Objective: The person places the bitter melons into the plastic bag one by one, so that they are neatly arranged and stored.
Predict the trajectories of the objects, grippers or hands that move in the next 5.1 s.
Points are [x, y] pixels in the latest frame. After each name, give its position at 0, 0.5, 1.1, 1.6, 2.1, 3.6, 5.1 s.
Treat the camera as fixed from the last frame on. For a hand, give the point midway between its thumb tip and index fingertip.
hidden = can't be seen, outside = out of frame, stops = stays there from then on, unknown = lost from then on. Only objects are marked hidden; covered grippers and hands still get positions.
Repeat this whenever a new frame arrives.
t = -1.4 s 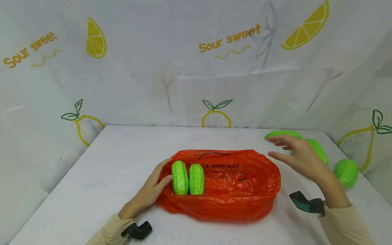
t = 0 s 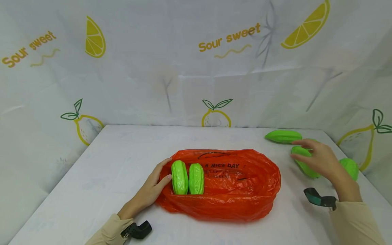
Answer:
green bitter melon: [305, 163] [305, 163] [306, 162] [301, 163] [299, 164] [293, 154] [285, 146]
right hand: [297, 151] [301, 153] [304, 154] [301, 155] [299, 158] [293, 150] [286, 142]

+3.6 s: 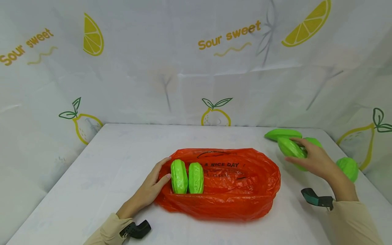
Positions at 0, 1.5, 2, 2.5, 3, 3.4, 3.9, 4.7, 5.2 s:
green bitter melon: [293, 153] [285, 145] [280, 143] [273, 143] [260, 146] [250, 149] [237, 156] [225, 170] [223, 175]
right hand: [293, 149] [286, 141] [281, 141] [273, 140] [260, 144] [250, 147] [237, 154] [225, 166] [223, 170]

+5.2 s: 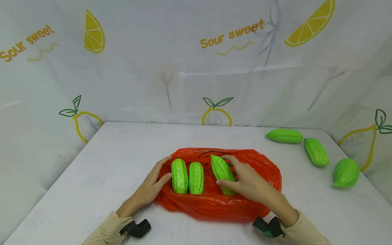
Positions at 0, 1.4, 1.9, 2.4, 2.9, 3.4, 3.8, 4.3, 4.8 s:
green bitter melon: [224, 175] [214, 181] stops
right hand: [224, 170] [219, 180] [219, 183] [219, 183] [225, 178] [235, 170] [247, 162] [256, 157] [273, 151]

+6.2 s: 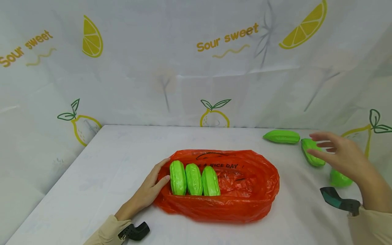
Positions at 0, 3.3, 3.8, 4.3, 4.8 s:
green bitter melon: [342, 176] hidden hidden hidden [330, 161]

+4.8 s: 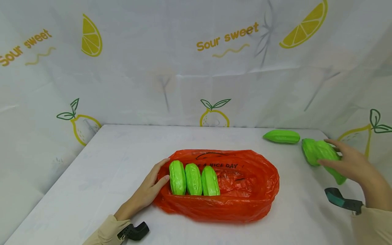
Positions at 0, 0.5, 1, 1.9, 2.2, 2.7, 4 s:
green bitter melon: [330, 161] [320, 159] [308, 156] [294, 153] [288, 152] [283, 151] [257, 159]
right hand: [330, 149] [319, 148] [306, 147] [290, 147] [285, 146] [280, 146] [253, 152]

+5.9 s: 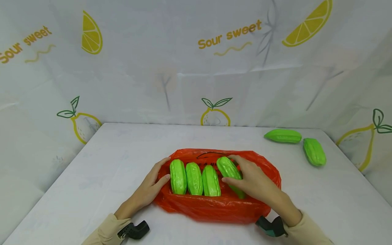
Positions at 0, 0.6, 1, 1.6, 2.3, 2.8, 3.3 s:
right hand: [230, 169] [227, 173] [229, 176] [229, 176] [236, 170] [243, 165] [253, 158]

